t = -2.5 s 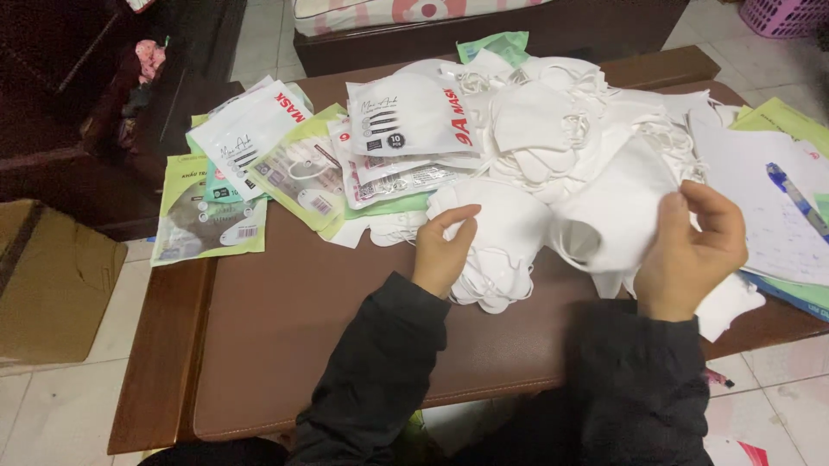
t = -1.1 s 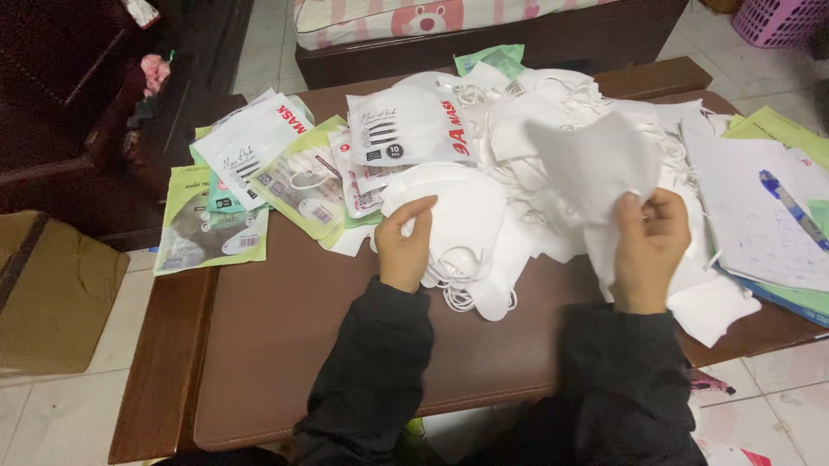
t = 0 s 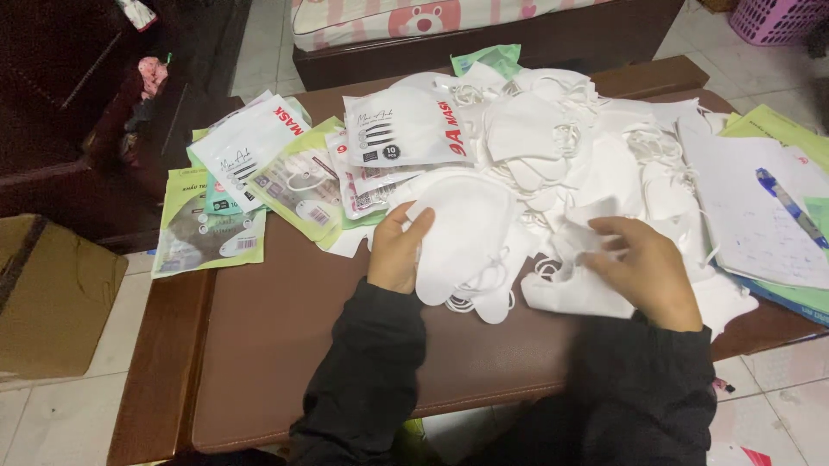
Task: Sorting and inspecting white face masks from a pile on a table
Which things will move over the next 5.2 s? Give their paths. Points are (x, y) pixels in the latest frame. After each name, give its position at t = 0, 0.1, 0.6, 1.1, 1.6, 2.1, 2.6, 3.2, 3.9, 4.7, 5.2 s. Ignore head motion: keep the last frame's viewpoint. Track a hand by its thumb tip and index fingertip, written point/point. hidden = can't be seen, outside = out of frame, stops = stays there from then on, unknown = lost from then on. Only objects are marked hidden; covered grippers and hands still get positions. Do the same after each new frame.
stack of white face masks: (460, 242) (464, 244) (458, 243) (446, 233) (474, 252) (457, 245) (437, 225) (432, 228) (409, 211) (468, 276) (476, 257)
white folded face mask: (573, 290) (574, 291) (557, 340) (560, 311) (483, 235) (460, 225) (446, 206) hidden hidden hidden hidden
white folded face mask: hidden hidden hidden hidden hidden hidden (570, 203) (453, 214) (405, 193) hidden hidden
small bunch of white masks: hidden hidden hidden hidden hidden hidden (504, 262) (504, 262) (496, 210) (580, 209) (580, 209)
left hand: (431, 209)/(431, 199) (434, 213)/(433, 201) (432, 213)/(438, 199) (426, 217)/(430, 202) (450, 229)/(433, 188) (430, 221)/(429, 208) (424, 217)/(426, 203) (409, 199)/(406, 196) (384, 187)/(385, 182) (443, 214)/(453, 232) (440, 214)/(476, 219)
right hand: (589, 263)/(594, 227) (584, 260)/(593, 231) (539, 288)/(561, 269) (553, 270)/(549, 231) (551, 214)/(553, 203) (498, 254)/(508, 226) (629, 199)/(630, 193) (490, 246)/(525, 203) (516, 256)/(505, 203) (486, 270)/(483, 245) (473, 272)/(481, 239)

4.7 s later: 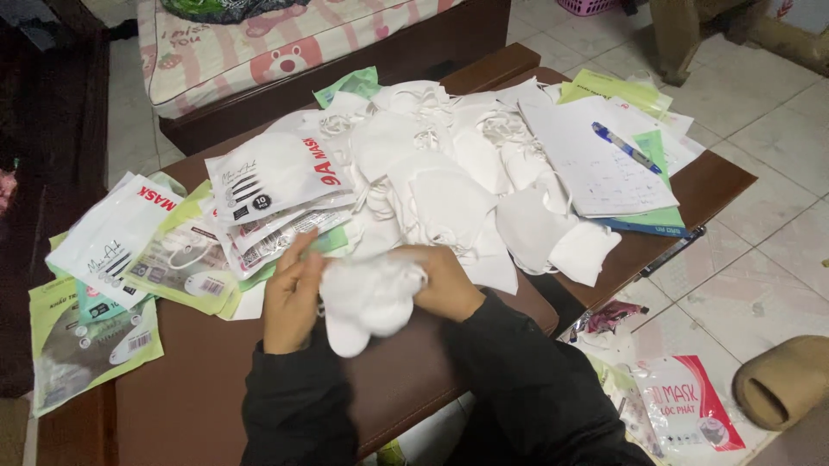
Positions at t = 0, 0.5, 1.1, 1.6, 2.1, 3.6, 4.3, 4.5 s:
stack of white face masks: (369, 298) (371, 278) (377, 291) (382, 268) (378, 286) (348, 261) stops
left hand: (317, 251)/(339, 262) (318, 251)/(362, 242) (329, 264)/(355, 248) (316, 353)/(348, 239) (394, 309)/(388, 273) (344, 247)/(358, 228) stops
right hand: (390, 285)/(379, 263) (373, 293)/(372, 259) (372, 285)/(379, 262) (396, 283)/(396, 268) (381, 299)/(380, 275) (402, 256)/(395, 242) (392, 272)/(393, 235) (393, 266)/(392, 239)

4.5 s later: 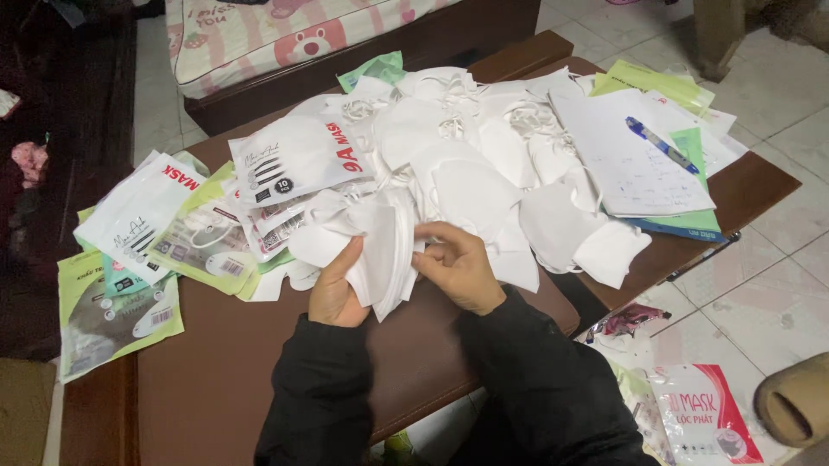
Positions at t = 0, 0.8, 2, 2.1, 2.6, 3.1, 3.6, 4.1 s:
right hand: (411, 256)/(411, 229) (414, 258)/(412, 242) (422, 245)/(409, 241) (425, 245)/(411, 241) (417, 245)/(436, 209) (426, 248)/(416, 235) (428, 246)/(420, 229) (426, 253)/(428, 218)

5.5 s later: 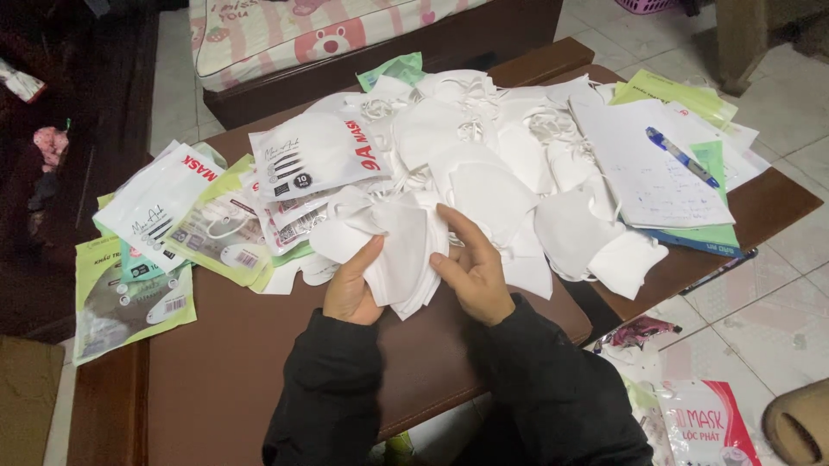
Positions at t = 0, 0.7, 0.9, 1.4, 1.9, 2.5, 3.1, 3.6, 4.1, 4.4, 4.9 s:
stack of white face masks: (385, 243) (370, 244) (406, 260) (411, 243) (405, 248) (405, 251) (413, 236) (418, 231) (418, 235) (419, 235) (384, 247)
light green mask pouch: (224, 227) (224, 227) (224, 227) (224, 227) (233, 228) (199, 270) (186, 278) (186, 278) (207, 268) (207, 278) (161, 310)
light green mask pouch: hidden hidden hidden hidden hidden (223, 286) (207, 294) (207, 294) (212, 292) (199, 303) (113, 337)
filled white 9A mask pack: (319, 153) (319, 153) (319, 153) (319, 153) (319, 153) (319, 153) (308, 172) (309, 159) stops
left hand: (384, 235)/(389, 214) (376, 240)/(356, 211) (420, 279)/(401, 245) (412, 274)/(399, 263) (237, 262)/(203, 269) (175, 313)/(135, 310) (320, 216)/(274, 219) (291, 231)/(255, 218) (223, 311)/(219, 297) (217, 320)/(210, 314) (223, 270)/(175, 265)
right hand: (435, 253)/(439, 212) (439, 250)/(454, 194) (437, 275)/(435, 232) (405, 280)/(417, 240) (414, 266)/(418, 240) (412, 271)/(416, 248) (424, 254)/(434, 231) (430, 251)/(440, 226) (429, 251)/(438, 227) (428, 249)/(437, 227) (392, 253)/(406, 223)

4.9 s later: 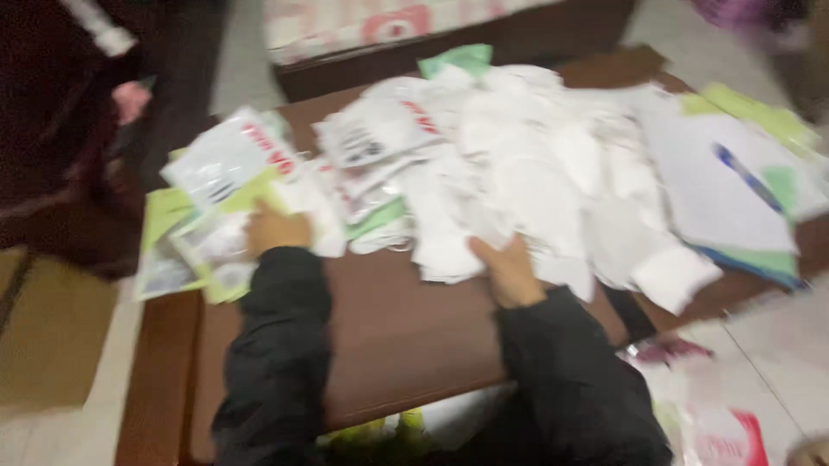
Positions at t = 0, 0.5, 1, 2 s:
stack of white face masks: (453, 227) (416, 238) (395, 313) (418, 309)
light green mask pouch: (240, 239) (301, 295) (318, 293) (346, 293)
light green mask pouch: (214, 246) (344, 213) stops
left hand: (296, 217)/(258, 203) (330, 324)/(330, 296) (339, 308)/(333, 285) (382, 308)/(378, 287)
right hand: (461, 233)/(479, 208) (445, 258)/(439, 232) (428, 312)/(411, 290) (396, 328)/(383, 323)

